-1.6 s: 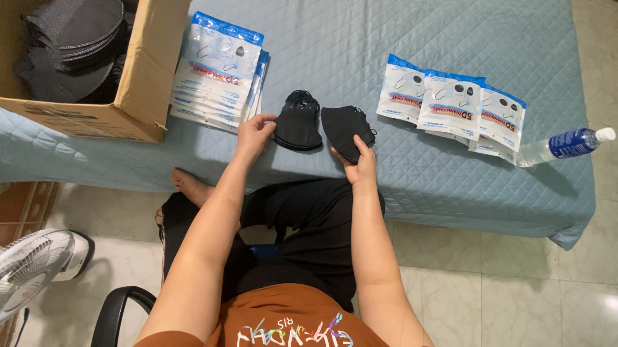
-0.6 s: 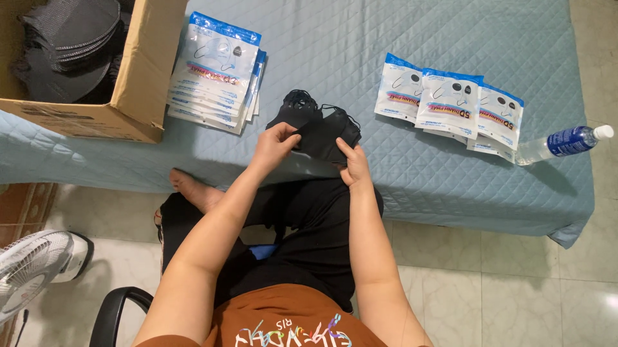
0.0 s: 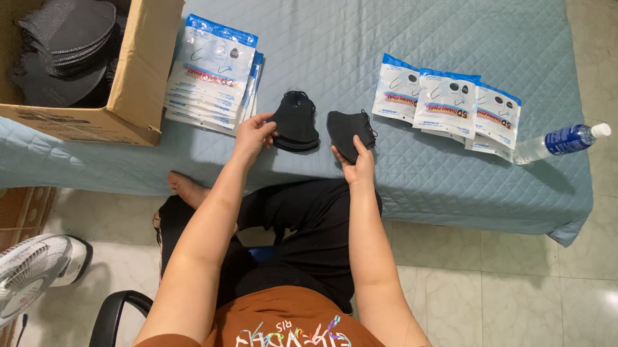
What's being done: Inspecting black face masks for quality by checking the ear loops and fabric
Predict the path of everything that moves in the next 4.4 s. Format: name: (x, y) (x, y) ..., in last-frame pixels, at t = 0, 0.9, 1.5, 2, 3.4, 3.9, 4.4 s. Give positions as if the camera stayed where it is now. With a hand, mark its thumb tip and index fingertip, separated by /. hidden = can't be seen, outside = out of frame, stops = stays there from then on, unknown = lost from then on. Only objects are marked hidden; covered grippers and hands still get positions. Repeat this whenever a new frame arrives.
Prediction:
bunch of black face masks: (349, 132) (343, 134) (334, 134) (326, 141) (345, 134) (344, 134) (336, 134)
black face mask: hidden hidden hidden (320, 140) (292, 122) stops
left hand: (274, 124)/(274, 115) (274, 129)/(272, 119) (272, 124)/(268, 116) (299, 137)/(294, 137) (273, 128)/(272, 118) stops
right hand: (354, 133)/(355, 133) (355, 133)/(349, 135) (342, 136)/(342, 130) (327, 142)/(327, 133) (356, 133)/(351, 134) (353, 135)/(350, 133) (341, 136)/(345, 129)

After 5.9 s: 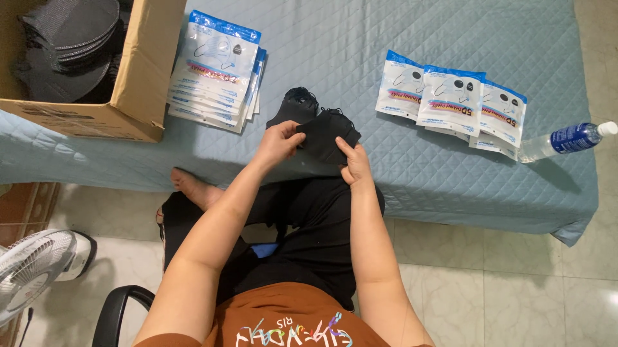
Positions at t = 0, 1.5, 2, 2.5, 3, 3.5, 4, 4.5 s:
bunch of black face masks: (329, 136) (345, 130) (330, 133) (336, 139) (351, 131) (346, 132) (341, 132) (333, 135)
black face mask: (323, 135) (294, 121) (290, 113) (290, 113) hidden hidden hidden hidden
black face mask: hidden hidden hidden (316, 135) (295, 115) (295, 121) (295, 121) (289, 114)
left hand: (301, 137)/(303, 136) (276, 128)/(273, 115) (300, 135)/(298, 122) (296, 136)/(296, 132) (280, 121)/(276, 110) (280, 128)/(275, 115) (278, 127)/(272, 114) (303, 137)/(301, 118)
right hand: (336, 137)/(337, 130) (354, 132)/(356, 131) (338, 136)/(344, 128) (345, 134)/(347, 130) (356, 132)/(357, 132) (360, 128)/(353, 130) (350, 133)/(348, 128) (340, 135)/(344, 127)

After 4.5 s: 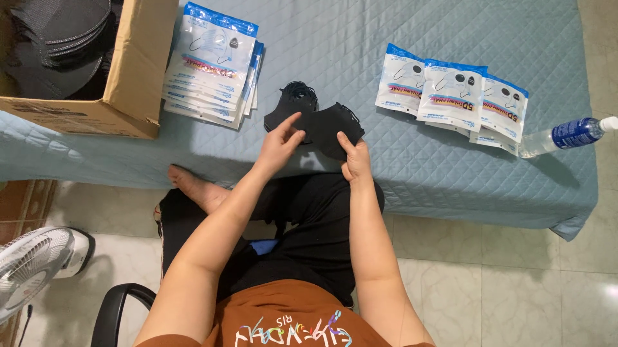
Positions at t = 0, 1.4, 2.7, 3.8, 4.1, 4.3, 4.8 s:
bunch of black face masks: (332, 131) (348, 128) (331, 133) (322, 139) (327, 139) (340, 133) (339, 130)
black face mask: hidden (296, 98) (298, 119) stops
left hand: (302, 133)/(299, 114) (280, 106)/(276, 96) (299, 148)/(286, 104) (295, 145)/(282, 103) (295, 145)/(283, 104) (295, 147)/(283, 106) (298, 141)/(279, 105)
right hand: (339, 131)/(343, 123) (359, 126)/(356, 126) (342, 128)/(335, 127) (330, 130)/(323, 132) (336, 129)/(329, 130) (357, 127)/(346, 128) (358, 128)/(345, 125)

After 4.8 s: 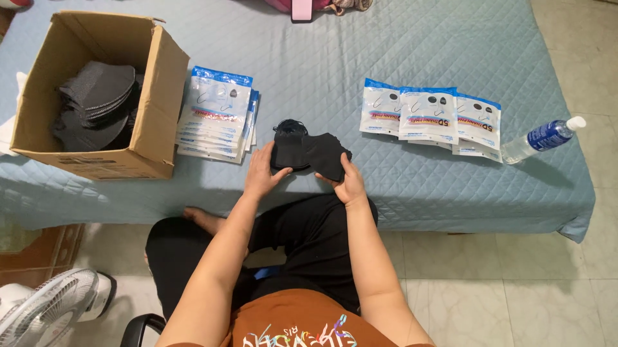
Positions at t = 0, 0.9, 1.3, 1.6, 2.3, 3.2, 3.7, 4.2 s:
bunch of black face masks: (326, 155) (325, 161) (318, 166) (336, 156) (337, 152) (333, 153) (320, 154) (314, 160)
black face mask: hidden hidden (314, 164) (298, 144) (293, 147) (291, 149) (286, 146) (286, 146)
left hand: (293, 169)/(273, 140) (307, 162)/(296, 143) (293, 167)/(294, 166) (274, 141)/(275, 135) (273, 153)/(274, 147) (272, 155)/(273, 146) (276, 153)/(278, 145) (291, 163)/(290, 158)
right hand: (343, 152)/(331, 151) (329, 159)/(328, 155) (328, 159)/(326, 159) (343, 154)/(343, 156) (347, 151)/(346, 151) (349, 150)/(342, 152) (332, 152)/(329, 151) (324, 158)/(323, 153)

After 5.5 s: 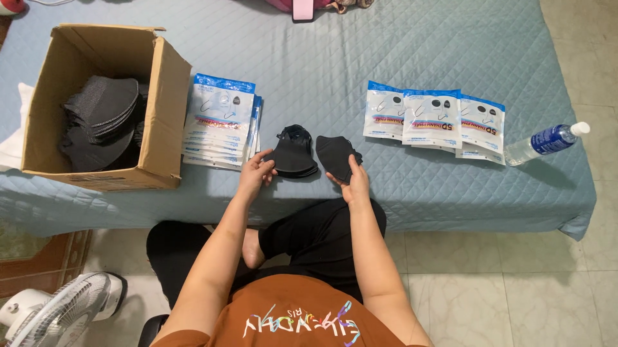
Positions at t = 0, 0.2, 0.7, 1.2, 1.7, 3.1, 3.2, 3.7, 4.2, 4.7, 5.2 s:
bunch of black face masks: (336, 156) (337, 156) (336, 156) (334, 155) (315, 163) (339, 156) (338, 155) (332, 157) (323, 158) (316, 162) (315, 163)
left hand: (273, 161)/(271, 149) (273, 162)/(272, 149) (273, 162)/(271, 149) (269, 160)/(268, 148) (290, 162)/(286, 144) (270, 158)/(270, 151) (270, 159)/(270, 152) (273, 161)/(275, 152) (290, 172)/(274, 145) (292, 176)/(279, 142) (294, 177)/(280, 142)
right hand: (351, 153)/(348, 155) (351, 154)/(347, 156) (351, 153)/(347, 156) (352, 151)/(344, 152) (327, 157)/(321, 157) (352, 153)/(349, 154) (353, 152)/(348, 153) (346, 150)/(339, 151) (334, 153)/(328, 150) (325, 157)/(320, 156) (322, 156)/(318, 157)

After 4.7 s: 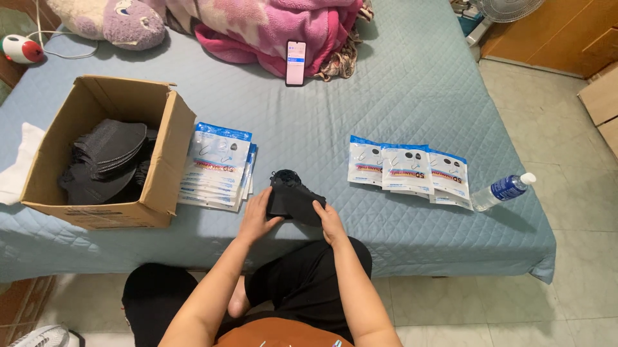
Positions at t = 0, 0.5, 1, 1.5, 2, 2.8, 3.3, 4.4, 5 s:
bunch of black face masks: (305, 205) (304, 206) (305, 208) (309, 198) (302, 204) (306, 209) (323, 196) (317, 195) (309, 196)
black face mask: hidden hidden hidden hidden hidden (295, 208) (287, 183) (279, 198) (279, 197)
left hand: (282, 219)/(271, 186) (284, 219)/(272, 186) (282, 219)/(272, 187) (278, 207)/(266, 185) (283, 206)/(279, 189) (276, 209)/(276, 202) (266, 181)/(266, 175) (260, 202)/(260, 193) (269, 199)/(270, 193)
right hand: (314, 200)/(309, 200) (311, 200)/(307, 201) (313, 201)/(310, 199) (322, 194)/(316, 195) (310, 201)/(306, 200) (313, 200)/(312, 199) (331, 197)/(332, 194) (328, 197)/(329, 193) (316, 200)/(320, 194)

